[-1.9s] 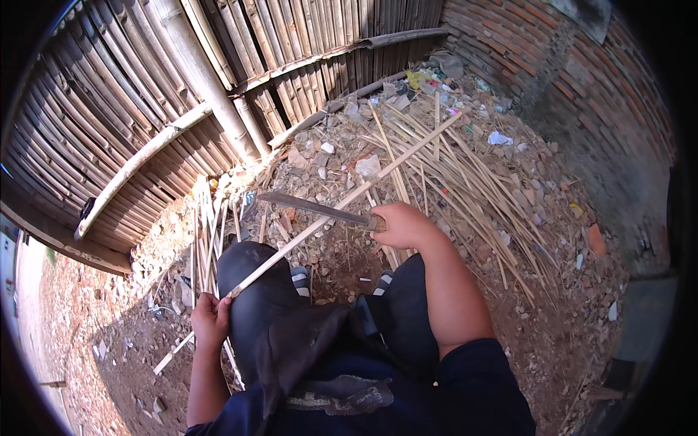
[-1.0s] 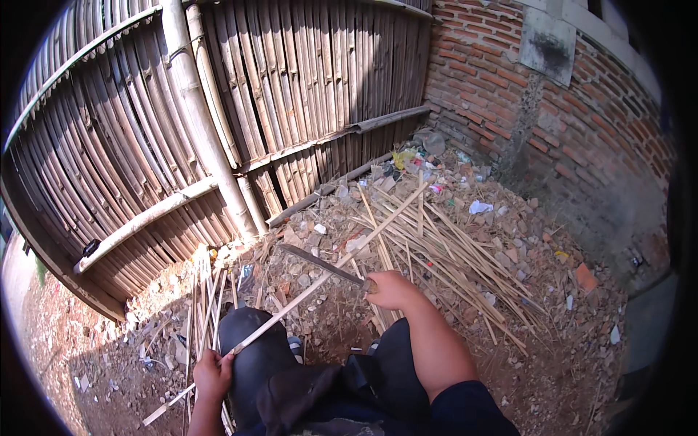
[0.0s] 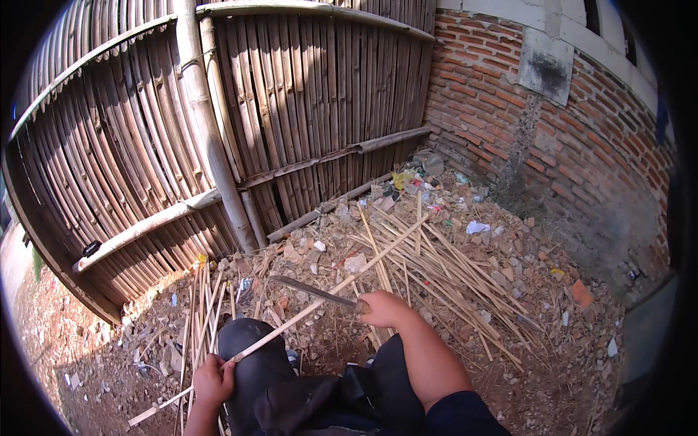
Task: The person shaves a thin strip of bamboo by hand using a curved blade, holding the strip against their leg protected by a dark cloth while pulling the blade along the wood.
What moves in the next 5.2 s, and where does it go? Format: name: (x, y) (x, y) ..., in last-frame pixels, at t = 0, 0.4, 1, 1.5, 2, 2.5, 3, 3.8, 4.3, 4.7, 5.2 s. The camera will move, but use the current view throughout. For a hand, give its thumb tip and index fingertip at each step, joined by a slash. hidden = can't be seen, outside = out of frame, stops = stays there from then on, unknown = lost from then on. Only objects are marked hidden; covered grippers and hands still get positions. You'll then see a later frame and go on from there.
curved steel blade with wooden handle: (321, 293) (321, 292) (320, 292) (319, 293) (319, 293) (319, 295) (320, 295) (315, 299) (319, 283) (308, 303) (297, 309)
long pale bamboo strip: (299, 317) (299, 316) (300, 316) (299, 316) (299, 316) (300, 317) (301, 316) (291, 308) (289, 307) (284, 316) (282, 314)
left hand: (231, 364)/(221, 367) (231, 364)/(220, 366) (231, 362)/(221, 366) (231, 363)/(220, 366) (231, 363)/(220, 366) (231, 363)/(220, 365) (230, 363)/(219, 364) (227, 378)/(221, 383) (228, 375)/(221, 386) (232, 373)/(224, 384) (232, 370)/(224, 382)
right hand: (362, 319)/(362, 306) (363, 318)/(363, 305) (362, 318)/(363, 306) (362, 319)/(362, 305) (359, 319)/(361, 304) (360, 320)/(362, 305) (362, 320)/(362, 307) (358, 318)/(356, 304) (357, 313)/(356, 297) (351, 326)/(352, 314) (343, 327)/(345, 313)

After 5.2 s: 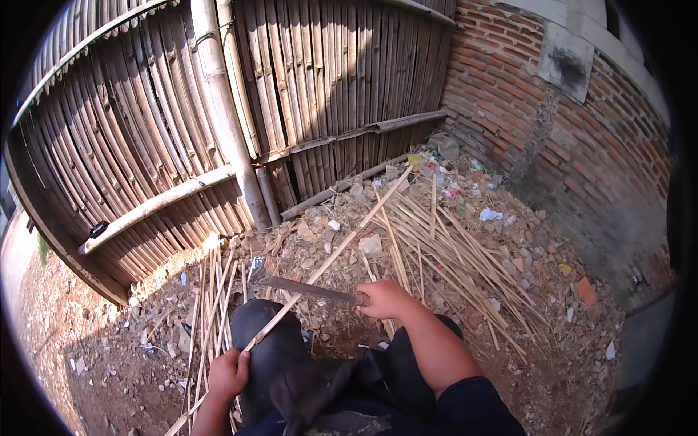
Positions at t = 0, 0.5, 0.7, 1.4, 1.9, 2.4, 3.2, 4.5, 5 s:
curved steel blade with wooden handle: (314, 290) (317, 288) (333, 269) (325, 279) (328, 275) (328, 276) (319, 281) (327, 270) (324, 279)
right hand: (360, 309)/(363, 294) (363, 310)/(362, 295) (371, 300)/(371, 284) (366, 305)/(366, 289) (367, 303)/(369, 291) (367, 304)/(368, 286) (368, 303)/(367, 290) (371, 297)/(373, 288) (369, 303)/(371, 292)

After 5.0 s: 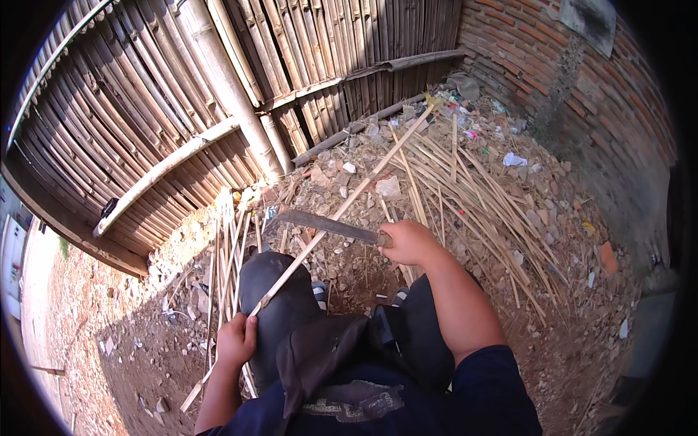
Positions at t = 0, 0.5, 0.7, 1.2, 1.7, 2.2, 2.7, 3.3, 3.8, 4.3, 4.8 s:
curved steel blade with wooden handle: (334, 227) (332, 227) (332, 226) (330, 226) (329, 227) (329, 233) (341, 215) (343, 216) (335, 223) (341, 216) (340, 224)

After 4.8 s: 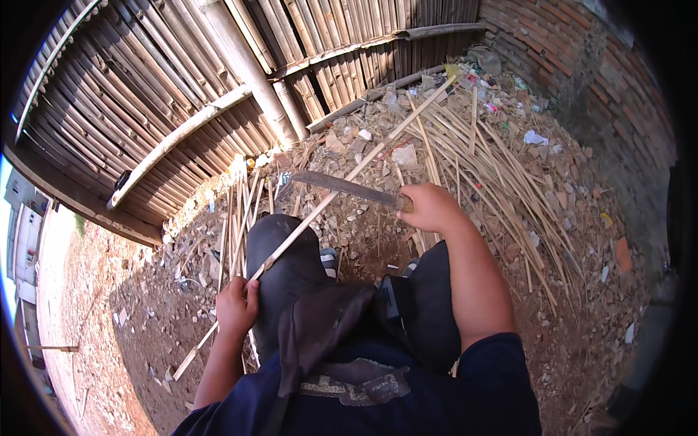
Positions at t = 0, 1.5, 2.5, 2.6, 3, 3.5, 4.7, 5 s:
curved steel blade with wooden handle: (351, 187) (442, 130) (510, 234) (500, 282) (462, 344) (465, 294) (429, 280) (424, 264)
long pale bamboo strip: (321, 207) (252, 248) hidden hidden hidden hidden hidden hidden
left hand: (253, 282)/(246, 289) (227, 348)/(233, 361) (251, 302)/(255, 308) (254, 292)/(258, 299) (269, 296)/(266, 296) (218, 257)/(222, 261) (245, 220)/(244, 225) (249, 217)/(247, 222)
right hand: (400, 218)/(406, 201) (447, 177)/(454, 172) (496, 283)/(506, 280) (482, 321)/(493, 317) (448, 365)/(457, 365) (455, 328)/(465, 323) (431, 304)/(438, 300) (422, 302)/(431, 299)

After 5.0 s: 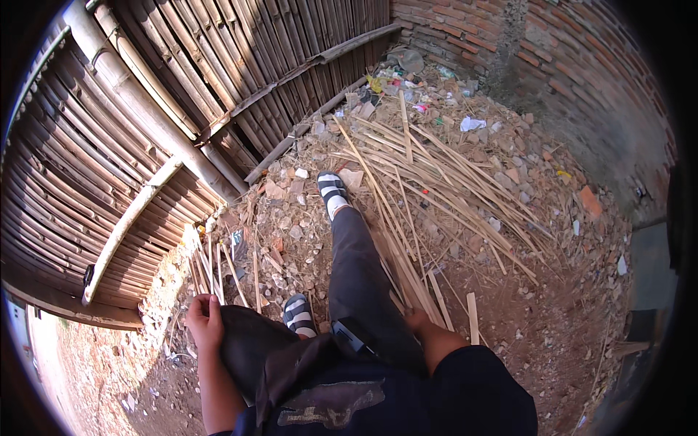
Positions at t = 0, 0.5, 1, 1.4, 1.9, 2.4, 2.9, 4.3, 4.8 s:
curved steel blade with wooden handle: (392, 282) (401, 285) (429, 304) (437, 304) (398, 307) (386, 332) (428, 294) (288, 234) (264, 279)
thin tan bamboo strip: hidden hidden hidden (442, 255) (405, 237) (350, 298) (333, 320) (283, 259) (276, 268)
left hand: (212, 296)/(212, 301) (223, 283)/(222, 289) (220, 286)/(221, 290) (226, 288)/(224, 291) (233, 294)/(227, 294) (288, 299)/(278, 271) (261, 319)/(259, 306) (242, 348)/(236, 352) (241, 352)/(236, 354)
right hand: (400, 318)/(408, 311) (403, 311)/(406, 312) (428, 334)/(436, 330) (443, 332)/(450, 322) (441, 329)/(442, 320) (442, 349)/(438, 337) (480, 331)/(482, 314) (332, 262)/(339, 246) (323, 278)/(321, 260)

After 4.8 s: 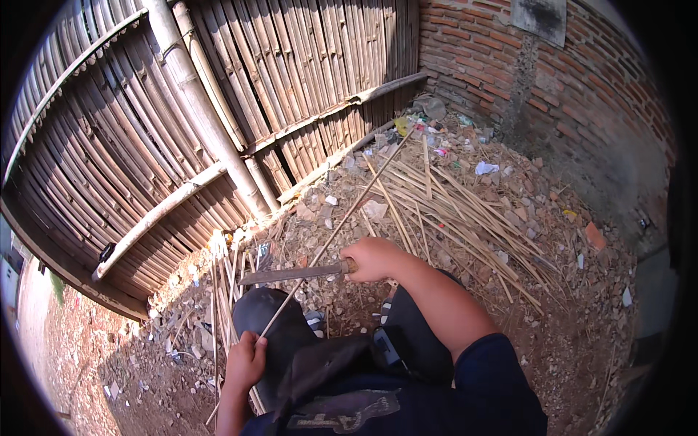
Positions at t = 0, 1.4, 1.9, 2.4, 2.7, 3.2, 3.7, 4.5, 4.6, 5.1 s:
curved steel blade with wooden handle: (299, 274) (311, 257) (311, 251) (298, 282) (316, 251) (312, 253) (300, 280) (303, 275) (303, 274) (306, 266)
thin tan bamboo strip: (311, 266) (307, 280) (301, 294) (298, 295) (296, 288) stops
left hand: (263, 340)/(256, 342) (261, 344)/(245, 323) stops
right hand: (353, 277)/(352, 262) (356, 273)/(355, 263) (354, 273)/(357, 262) (345, 287)/(347, 276) (355, 273)/(358, 261) (353, 274)/(352, 264) (346, 288)/(343, 278) (348, 288)/(344, 272) stops

